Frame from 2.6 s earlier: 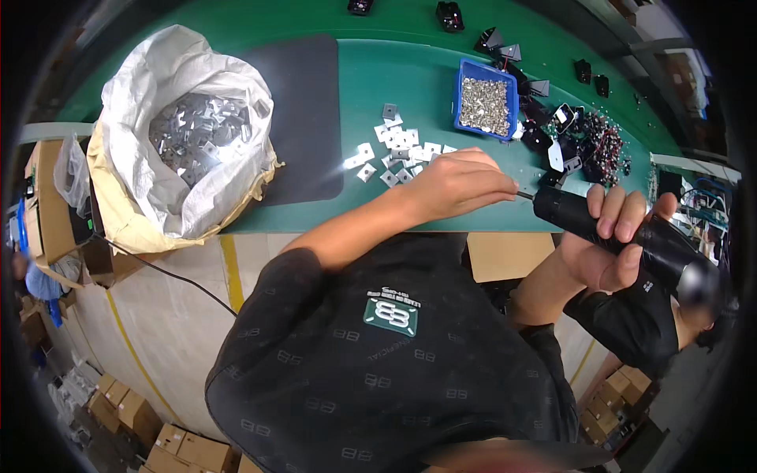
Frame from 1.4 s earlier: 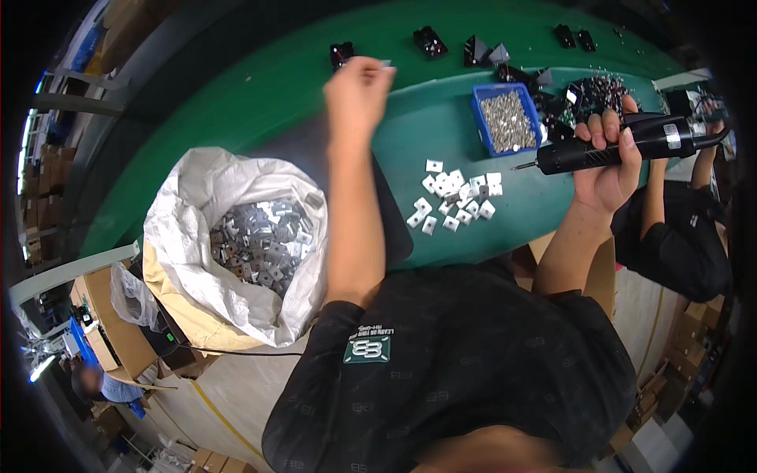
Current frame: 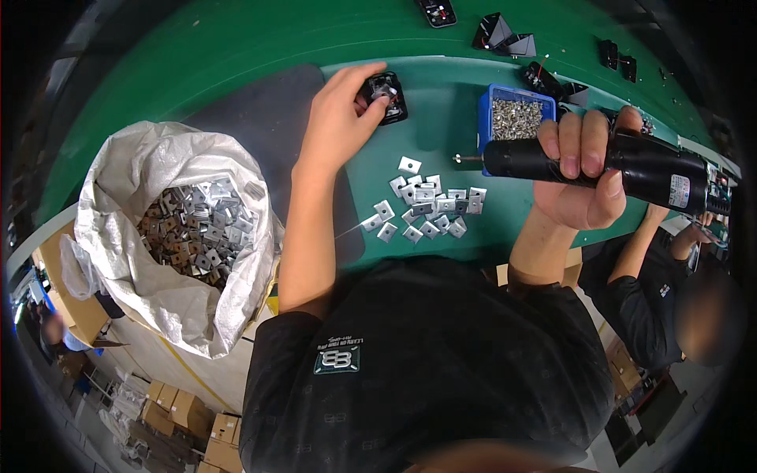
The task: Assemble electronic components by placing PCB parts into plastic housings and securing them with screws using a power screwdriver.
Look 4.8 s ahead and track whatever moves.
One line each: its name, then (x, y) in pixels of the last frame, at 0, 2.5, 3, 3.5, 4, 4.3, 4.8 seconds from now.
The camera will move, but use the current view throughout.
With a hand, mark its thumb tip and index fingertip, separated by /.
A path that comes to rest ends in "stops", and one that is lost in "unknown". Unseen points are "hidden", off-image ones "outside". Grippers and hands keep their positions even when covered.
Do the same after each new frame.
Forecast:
black power screwdriver: (603, 163) (602, 105) (612, 123) (619, 136) (616, 137) (614, 128) (618, 143)
black plastic housing: (384, 97) (372, 65) (291, 43) stops
black plastic housing: (436, 11) (436, 11) (436, 11) (436, 11) (436, 11) (436, 11) (381, 62)
square metal plate: (382, 92) (370, 58) (288, 42) stops
square metal plate: (409, 164) (409, 164) (409, 164) (407, 171) (373, 8) (377, 2) (381, 47)
left hand: (387, 96)/(383, 69) (381, 86)/(368, 34) (346, 67)/(332, 12) (401, 173)/(402, 159) (370, 14)/(355, 9) (374, 2)/outside (377, 51)/(368, 32)
right hand: (616, 188)/(629, 100) (589, 84)/(603, 59) (604, 102)/(620, 73) (628, 132)/(638, 89) (628, 145)/(645, 97) (616, 132)/(628, 83) (637, 157)/(649, 103)

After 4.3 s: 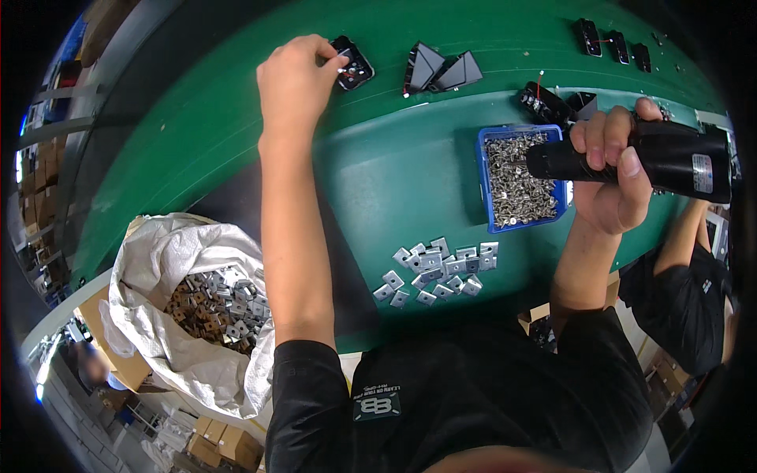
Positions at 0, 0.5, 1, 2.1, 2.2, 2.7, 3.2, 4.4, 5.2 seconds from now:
black power screwdriver: (627, 158) (633, 179) (633, 198) (631, 247) (627, 255) (583, 241) (500, 195) (653, 227) (633, 173)
black plastic housing: (351, 63) (356, 130) (402, 192) (402, 192) (402, 192) (402, 192) (408, 185) (469, 82) (427, 56)
square metal plate: (341, 57) (350, 112) hidden (400, 187) (400, 187) (400, 187) (406, 179) (465, 75) (424, 46)
small silver screw: hidden hidden hidden (497, 222) (494, 230) (439, 226) (374, 200) hidden hidden
left hand: (339, 57)/(327, 52) (349, 119)/(336, 98) (444, 189)/(440, 159) (504, 234)/(505, 209) (500, 240)/(501, 215) (430, 236)/(392, 158) (415, 213)/(399, 154) (466, 116)/(456, 45) (355, 119)/(345, 63)
right hand: (630, 164)/(636, 89) (657, 195)/(665, 114) (672, 221)/(684, 152) (684, 324)/(716, 259) (678, 336)/(713, 274) (632, 319)/(673, 253) (484, 202)/(516, 112) (666, 247)/(704, 190) (611, 163)/(634, 103)

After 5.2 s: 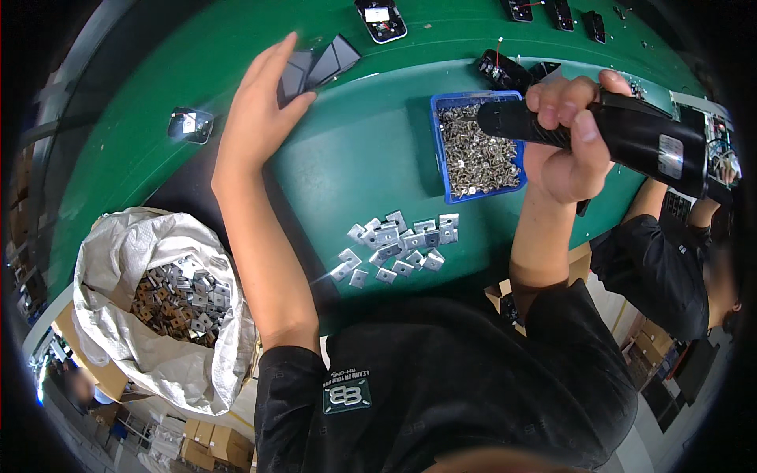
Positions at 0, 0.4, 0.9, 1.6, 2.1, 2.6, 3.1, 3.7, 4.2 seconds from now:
black power screwdriver: (603, 132) (591, 133) (598, 159) (577, 154) (577, 154) (581, 154) (581, 162) (592, 189) (579, 203)
black plastic housing with red wire: (296, 73) (274, 91) (251, 87) (345, 156) (345, 156) (345, 156) (341, 160) stops
square metal plate: hidden (348, 260) (348, 260) (348, 260) (345, 252) (344, 158) (336, 154) stops
small silver screw: hidden hidden hidden hidden hidden hidden hidden (459, 178) (432, 194)
left hand: (305, 92)/(294, 36) (285, 110)/(258, 74) (280, 88)/(243, 52) (350, 266)/(355, 237) (345, 255)/(337, 247) (342, 162)/(329, 146) (341, 155)/(330, 125) (453, 189)/(451, 176) (427, 201)/(420, 190)
right hand: (579, 121)/(603, 62) (596, 142)/(607, 59) (638, 192)/(652, 108) (639, 193)/(638, 122) (647, 192)/(640, 110) (638, 194)/(633, 99) (637, 203)/(642, 111) (664, 263)/(685, 188) (659, 280)/(686, 216)

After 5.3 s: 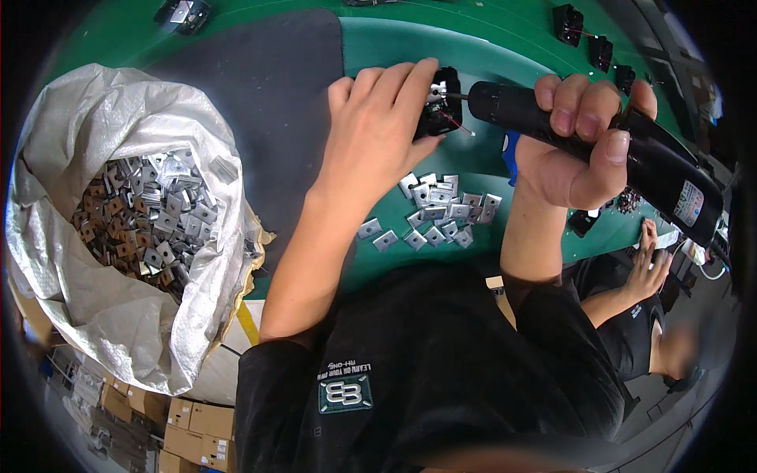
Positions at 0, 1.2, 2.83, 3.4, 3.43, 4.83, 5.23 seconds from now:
black power screwdriver: (597, 140) (636, 172) (640, 172) (639, 179) (639, 179) (639, 178) (650, 184)
black plastic housing with red wire: (438, 103) (446, 100) hidden hidden hidden outside outside
black plastic housing with red wire: outside outside outside outside outside (394, 79) (399, 106)
square metal plate: hidden hidden hidden (410, 178) (409, 167) (414, 71) (414, 87)
left hand: (430, 137)/(433, 67) (439, 126)/(447, 61) (420, 179)/(434, 152) (409, 182)/(402, 167) (409, 171)/(401, 156) (408, 78)/(414, 44) (415, 96)/(411, 69)
right hand: (616, 147)/(647, 80) (642, 190)/(685, 139) (664, 186)/(676, 145) (668, 202)/(683, 160) (668, 203)/(683, 160) (661, 200)/(677, 151) (670, 213)/(690, 171)

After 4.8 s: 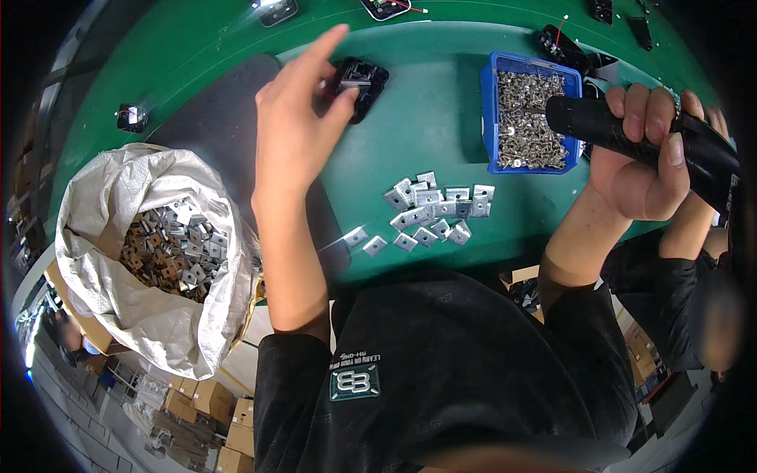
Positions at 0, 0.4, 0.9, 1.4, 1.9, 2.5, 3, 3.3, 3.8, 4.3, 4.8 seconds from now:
black power screwdriver: (645, 136) (658, 142) (660, 170) (678, 197) (671, 206) (661, 205) (616, 149) (525, 92) (500, 77) (450, 119) (623, 244)
black plastic housing with red wire: (357, 89) (359, 116) (367, 114) (367, 114) (367, 114) (367, 114) (367, 114) (382, 112) (385, 112) (377, 115) (376, 105)
square metal plate: (354, 82) (358, 97) (368, 108) (368, 108) (368, 108) (368, 108) (368, 108) (381, 102) (385, 100) (383, 98) (378, 95)
small silver screw: hidden hidden hidden (543, 125) (530, 139) (513, 142) (405, 128) (336, 116) (341, 108) hidden hidden
left hand: (353, 89)/(345, 56) (363, 105)/(351, 81) (519, 141)/(528, 122) (527, 132)/(538, 117) (521, 144)/(538, 124) (503, 145)/(501, 140) (401, 153)/(364, 77) (393, 145)/(371, 79) (399, 142)/(378, 78) (396, 145)/(374, 77) (393, 129)/(370, 66)
right hand: (680, 163)/(687, 87) (693, 181)/(708, 113) unknown

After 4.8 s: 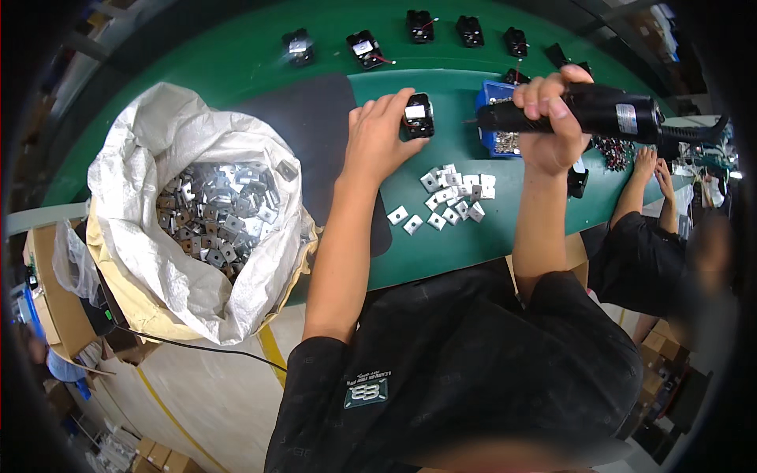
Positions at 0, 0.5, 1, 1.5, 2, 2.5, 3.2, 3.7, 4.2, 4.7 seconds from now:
black power screwdriver: (570, 112) (613, 117) (598, 83) (569, 77) (585, 102) (585, 97) (577, 94) (573, 89) (565, 97) (568, 105)
black plastic housing with red wire: (415, 117) (416, 62) (389, 43) (358, 24) stops
black plastic housing with red wire: (420, 26) (420, 26) (420, 26) (419, 98) (426, 105) (426, 105) (426, 105) (432, 114) (434, 102) (434, 102)
square metal plate: (415, 112) (411, 58) hidden hidden hidden hidden hidden hidden hidden hidden
square metal plate: hidden hidden hidden hidden (425, 185) (430, 192) (423, 106) (429, 109) (431, 106) (433, 103)
left hand: (422, 140)/(413, 92) (417, 87)/(401, 39) (390, 45)/outside (419, 117)/(415, 67) (423, 195)/(424, 174) (422, 199)/(423, 188) (415, 113)/(414, 101) (426, 119)/(423, 96) (482, 136)/(485, 117) (477, 141)/(477, 126)
right hand: (556, 108)/(565, 66) (592, 117)/(589, 89) (576, 83)/(569, 57) (565, 72)/(567, 50) (603, 93)/(597, 61) (592, 95)/(588, 60) (599, 100)/(589, 57) (611, 99)/(604, 58) (621, 111)/(607, 62) (627, 124)/(617, 75)

